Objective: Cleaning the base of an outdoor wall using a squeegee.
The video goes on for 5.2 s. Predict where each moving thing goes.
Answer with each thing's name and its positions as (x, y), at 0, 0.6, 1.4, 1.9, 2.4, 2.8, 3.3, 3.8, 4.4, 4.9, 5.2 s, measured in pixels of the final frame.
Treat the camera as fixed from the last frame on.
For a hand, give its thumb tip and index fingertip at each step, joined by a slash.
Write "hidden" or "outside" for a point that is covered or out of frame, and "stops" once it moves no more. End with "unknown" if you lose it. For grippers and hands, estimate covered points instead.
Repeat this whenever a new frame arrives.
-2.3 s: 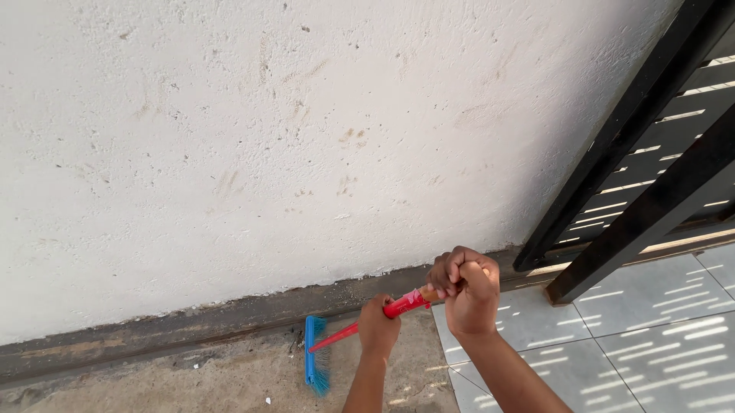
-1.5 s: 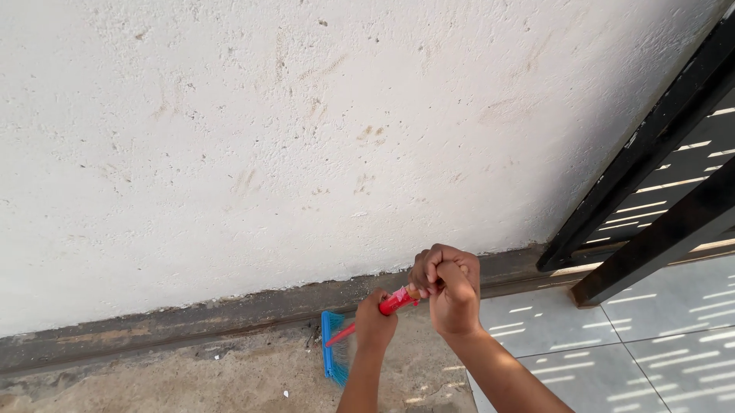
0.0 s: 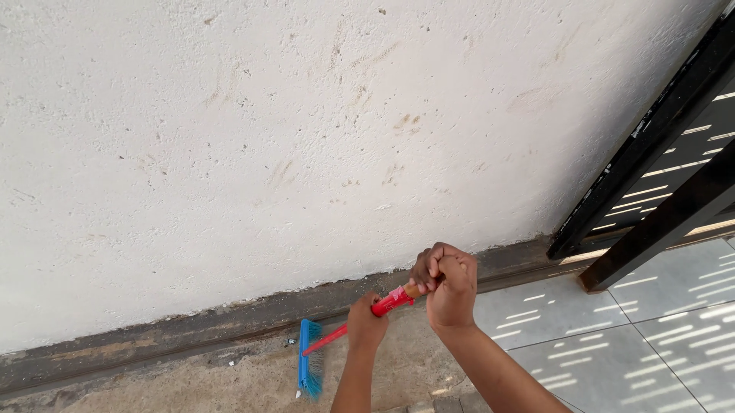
blue broom with red handle: (379, 309) (514, 281) (465, 326) (415, 315) (353, 319) (340, 302) (368, 266) (453, 209) (521, 183) (461, 216) (493, 192)
left hand: (384, 307)/(383, 300) (510, 276)/(509, 276) (449, 320)/(449, 312) (416, 305)/(417, 299) (366, 318)/(365, 308) (359, 297)/(358, 291) (390, 266)/(392, 259) (476, 225)/(476, 223) (538, 202)/(521, 208) (470, 231)/(465, 236) (502, 216)/(497, 219)
right hand: (439, 259)/(439, 277) (638, 177)/(638, 200) (587, 286)/(589, 302) (493, 266)/(490, 283) (442, 263)/(438, 277) (376, 254)/(371, 273) (437, 176)/(430, 192) (536, 95)/(518, 124) (616, 86)/(594, 104) (538, 135)/(530, 147) (613, 84)/(596, 100)

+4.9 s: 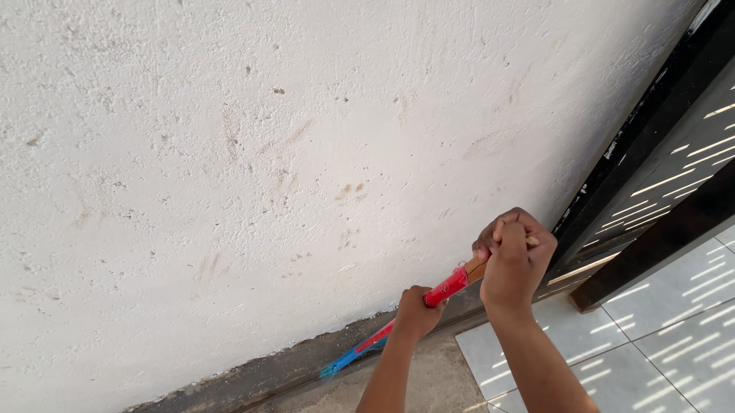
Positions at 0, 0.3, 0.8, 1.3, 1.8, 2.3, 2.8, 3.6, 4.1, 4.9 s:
blue broom with red handle: (433, 298) (465, 281) (398, 315) (393, 308) (353, 327) (369, 306) (356, 319) (355, 311) (354, 312) (303, 333)
left hand: (447, 296)/(442, 301) (480, 284)/(475, 286) (408, 313)/(405, 316) (411, 302)/(407, 309) (367, 324)/(364, 327) (390, 301)/(387, 306) (374, 313)/(371, 318) (373, 308)/(371, 311) (379, 307)/(377, 311) (328, 332)/(326, 334)
right hand: (509, 224)/(501, 241) (597, 192)/(578, 214) (444, 268)/(438, 283) (465, 242)/(455, 259) (391, 286)/(385, 301) (434, 234)/(425, 252) (390, 270)/(387, 285) (391, 247)/(385, 259) (417, 227)/(408, 243) (355, 266)/(350, 281)

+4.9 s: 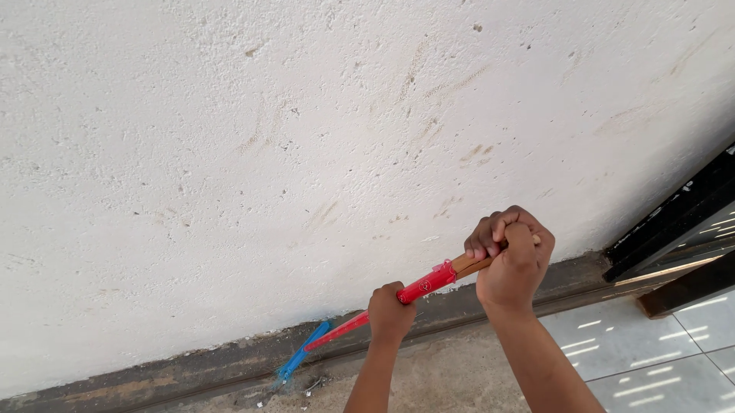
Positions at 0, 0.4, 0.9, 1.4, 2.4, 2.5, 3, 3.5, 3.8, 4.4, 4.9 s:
blue broom with red handle: (407, 295) (520, 268) (597, 248) (513, 269) (452, 280) (433, 284) (388, 306) (369, 323) (407, 323) (369, 362) (424, 366)
left hand: (409, 300)/(407, 302) (528, 269)/(523, 274) (608, 255)/(593, 258) (509, 275)/(500, 272) (457, 276)/(454, 281) (438, 283)/(437, 287) (408, 308)/(403, 312) (387, 316)/(383, 321) (421, 313)/(417, 322) (382, 342)/(374, 356) (450, 341)/(434, 356)
right hand: (505, 229)/(501, 243) (676, 159)/(647, 181) outside/(729, 179) (604, 199)/(595, 218) (523, 207)/(516, 223) (493, 215)/(489, 231) (470, 231)/(463, 248) (412, 289)/(407, 305) (507, 278)/(497, 299) (461, 343)/(455, 360) (582, 401)/(556, 412)

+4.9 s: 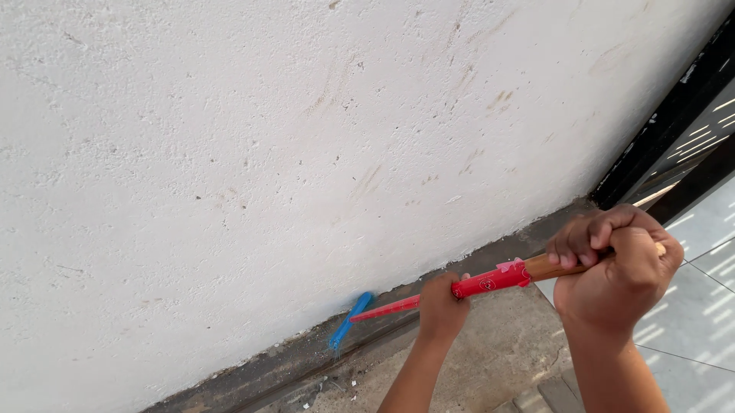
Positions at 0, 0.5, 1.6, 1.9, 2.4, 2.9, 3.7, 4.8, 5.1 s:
blue broom with red handle: (461, 289) (408, 326) (404, 319) (480, 285) (393, 344) (498, 300) (417, 323) (373, 339) (437, 310)
left hand: (469, 276)/(457, 294) (413, 313)/(405, 326) (410, 309)/(405, 322) (490, 271)/(480, 291) (396, 328)/(391, 341) (510, 286)/(496, 303) (417, 326)/(414, 324) (380, 338)/(377, 335) (449, 304)/(440, 309)
right hand: (614, 238)/(597, 255) (519, 282)/(515, 295) (538, 264)/(535, 276) (654, 246)/(630, 258) (503, 296)/(502, 308) (699, 277)/(674, 294) (550, 285)/(546, 299) (463, 305)/(462, 320) (589, 251)/(586, 275)

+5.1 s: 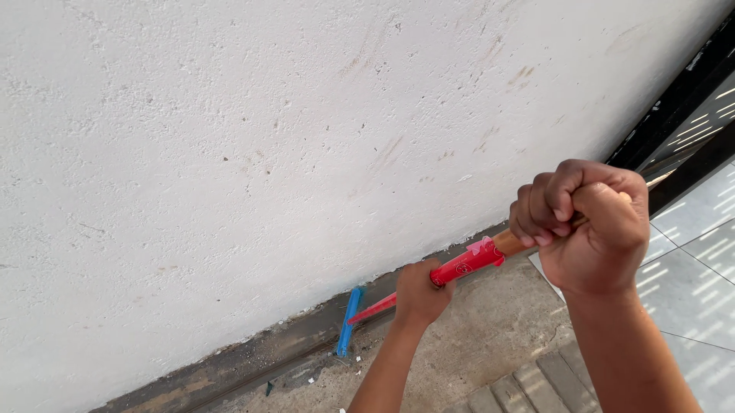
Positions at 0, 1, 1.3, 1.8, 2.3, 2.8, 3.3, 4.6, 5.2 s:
blue broom with red handle: (439, 276) (518, 281) (510, 301) (480, 297) (550, 291) (469, 315) (528, 266) (544, 293) (474, 318)
left hand: (449, 280)/(441, 284) (510, 280)/(503, 289) (496, 290)/(490, 299) (467, 288)/(461, 296) (529, 286)/(523, 295) (454, 315)/(453, 319) (509, 271)/(504, 277) (524, 295)/(521, 298) (465, 321)/(463, 321)
right hand: (574, 204)/(571, 224) (597, 185)/(593, 203) (615, 216)/(622, 235) (587, 215)/(590, 235) outside (602, 230)/(607, 245) (666, 152)/(656, 171) outside (621, 219)/(618, 238)

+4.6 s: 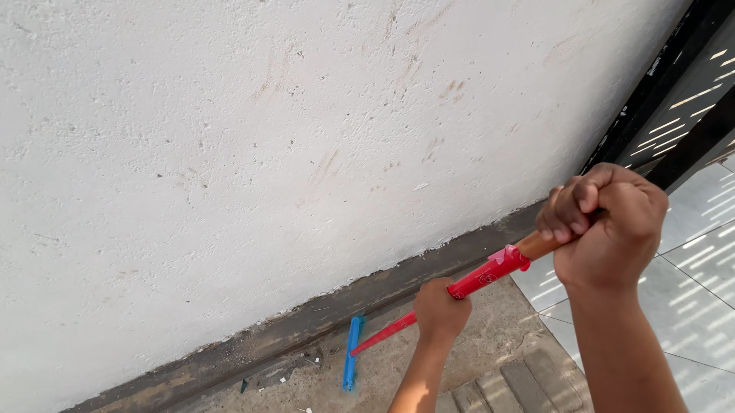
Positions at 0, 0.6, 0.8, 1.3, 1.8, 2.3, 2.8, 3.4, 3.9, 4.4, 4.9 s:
blue broom with red handle: (457, 291) (400, 315) (400, 305) (386, 319) (356, 348) (385, 314) (393, 316) (348, 353) (362, 335) (366, 329) (313, 362)
left hand: (461, 293)/(460, 296) (410, 318)/(409, 319) (415, 306)/(414, 310) (403, 321)/(402, 324) (370, 346)/(371, 344) (401, 313)/(401, 314) (409, 319)/(409, 319) (360, 352)/(358, 346) (379, 332)/(380, 332) (388, 326)/(387, 331) (333, 354)/(332, 356)
right hand: (599, 198)/(592, 214) (500, 222)/(494, 240) (478, 211)/(471, 229) (491, 222)/(486, 235) (423, 281)/(421, 292) (456, 236)/(449, 249) (510, 208)/(505, 225) (418, 287)/(415, 298) (419, 263)/(414, 277) (443, 232)/(437, 253) (379, 296)/(379, 315)

